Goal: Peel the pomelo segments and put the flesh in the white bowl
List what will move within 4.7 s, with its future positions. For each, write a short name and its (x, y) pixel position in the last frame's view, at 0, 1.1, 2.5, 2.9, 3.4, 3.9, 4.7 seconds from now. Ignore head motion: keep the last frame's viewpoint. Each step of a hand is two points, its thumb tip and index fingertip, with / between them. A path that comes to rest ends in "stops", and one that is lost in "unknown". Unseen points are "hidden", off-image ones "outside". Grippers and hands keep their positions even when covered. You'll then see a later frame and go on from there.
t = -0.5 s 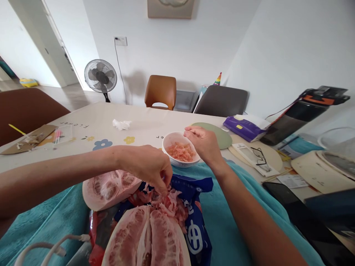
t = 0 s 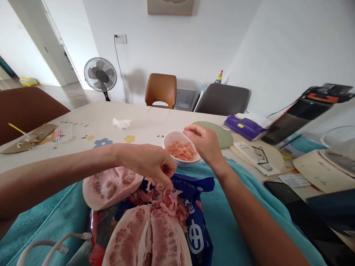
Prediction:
pink pomelo segment: hidden (175, 127) (172, 125) (173, 123) (173, 124) (185, 126) (187, 132)
left hand: (172, 186)/(162, 183) (187, 134)/(185, 127) (176, 110)/(177, 124) (179, 110)/(177, 121) (176, 110)/(179, 124) (186, 109)/(187, 129) (191, 119)/(187, 135)
right hand: (187, 131)/(183, 131) (183, 134)/(181, 139) (161, 185)/(149, 174) (156, 176)/(148, 176) (156, 183)/(138, 174) (179, 132)/(189, 126) (190, 131)/(187, 133)

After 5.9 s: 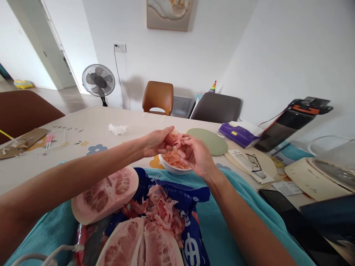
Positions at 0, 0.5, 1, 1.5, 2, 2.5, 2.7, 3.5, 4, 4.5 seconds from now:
pink pomelo segment: (175, 140) (174, 139) (173, 145) (170, 148) (174, 150) (168, 152) (159, 167) (155, 162) (153, 158) (157, 152)
left hand: (175, 127)/(179, 140) (174, 128)/(174, 138) (179, 138)/(179, 143) (184, 140)/(183, 143) (180, 143)/(180, 146) (181, 144)/(177, 146) (181, 160)/(176, 166) (168, 199)/(163, 208) (172, 151)/(174, 157) (171, 143)/(176, 147)
right hand: (183, 141)/(181, 141) (184, 133)/(187, 142) (187, 132)/(188, 140) (187, 131)/(187, 142) (183, 134)/(186, 141) (187, 130)/(190, 143) (188, 132)/(187, 139) (181, 144)/(177, 141) (180, 137)/(177, 140) (177, 140)/(175, 144)

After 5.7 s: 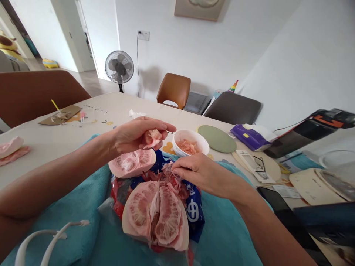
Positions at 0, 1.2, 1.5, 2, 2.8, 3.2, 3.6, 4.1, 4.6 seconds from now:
pink pomelo segment: (154, 137) (174, 137) (175, 140) (176, 141) (181, 143) (182, 140) (182, 141) (180, 138) (175, 146)
left hand: (170, 127)/(176, 132) (179, 128)/(187, 130) (178, 132)/(187, 133) (177, 142)/(189, 136) (186, 135)/(188, 142) (186, 133)/(189, 142) (185, 134)/(188, 138) (179, 138)/(182, 138) (187, 140)/(186, 142)
right hand: (178, 169)/(177, 182) (193, 125)/(190, 125) (198, 126)/(196, 126) (196, 125)/(193, 120) (187, 139)/(184, 138) (189, 134)/(191, 136) (190, 132)/(189, 133) (195, 132)/(193, 136) (194, 131)/(190, 138)

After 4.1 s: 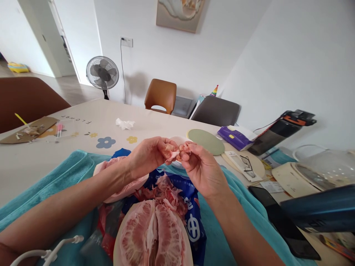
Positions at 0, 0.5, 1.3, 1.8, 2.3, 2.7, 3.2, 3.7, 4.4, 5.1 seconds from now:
pink pomelo segment: (172, 152) (168, 161) hidden hidden hidden hidden hidden hidden hidden hidden
left hand: (172, 151)/(175, 153) (181, 153)/(179, 155) (185, 153)/(178, 160) (178, 163)/(179, 170) (173, 183)/(169, 194) (182, 157)/(176, 166) (178, 157)/(182, 156) (169, 157)/(174, 163) (171, 152)/(175, 155) (171, 156)/(171, 160)
right hand: (188, 144)/(187, 149) (187, 144)/(183, 151) (184, 148)/(183, 152) (189, 146)/(189, 149) (204, 141)/(200, 148) (194, 145)/(192, 152) (187, 149)/(186, 155) (182, 152)/(183, 161) (184, 150)/(184, 160) (179, 157)/(182, 160)

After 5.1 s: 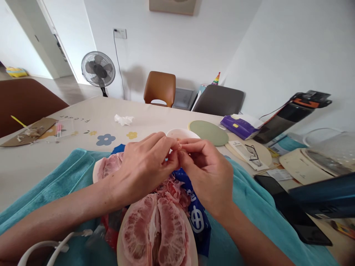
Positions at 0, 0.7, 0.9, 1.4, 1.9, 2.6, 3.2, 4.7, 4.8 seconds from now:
pink pomelo segment: hidden hidden (164, 169) (161, 160) (153, 163) (153, 156) (183, 131) (202, 119) (202, 119)
left hand: (169, 148)/(170, 152) (174, 154)/(172, 157) (174, 151)/(173, 150) (177, 143)/(172, 148) (171, 153)/(169, 153) (168, 136)/(172, 145) (185, 125)/(190, 126) (184, 129)/(195, 118) (184, 129)/(195, 117)
right hand: (178, 149)/(181, 151) (180, 149)/(183, 153) (184, 146)/(183, 154) (190, 143)/(186, 145) (193, 126)/(194, 126) (182, 131)/(182, 136) (193, 122)/(189, 129) (205, 124)/(206, 125) (205, 124)/(206, 125)

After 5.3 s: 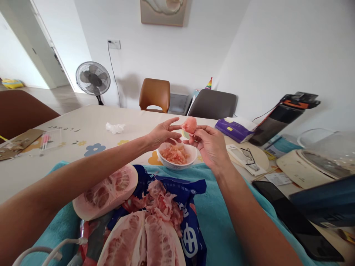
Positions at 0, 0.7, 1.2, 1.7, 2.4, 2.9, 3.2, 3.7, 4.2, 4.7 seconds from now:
pink pomelo segment: (189, 126) (190, 125) (185, 127) (183, 128) (209, 117) (204, 118) (191, 123) (199, 122) (206, 120) (195, 124)
left hand: (181, 136)/(182, 118) (183, 121)/(178, 114) (171, 112)/(181, 117) (171, 110)/(183, 116) (177, 113)/(187, 121) (166, 110)/(183, 117) (167, 106)/(184, 113) (169, 108)/(183, 114) (179, 162)/(181, 150) (148, 193)/(165, 170)
right hand: (192, 131)/(195, 131) (191, 131)/(194, 131) (187, 131)/(190, 132) (185, 133)/(187, 134) (207, 123)/(209, 124) (203, 125)/(206, 124) (191, 129)/(194, 130) (198, 127)/(200, 127) (203, 126)/(205, 128) (195, 130)/(197, 131)

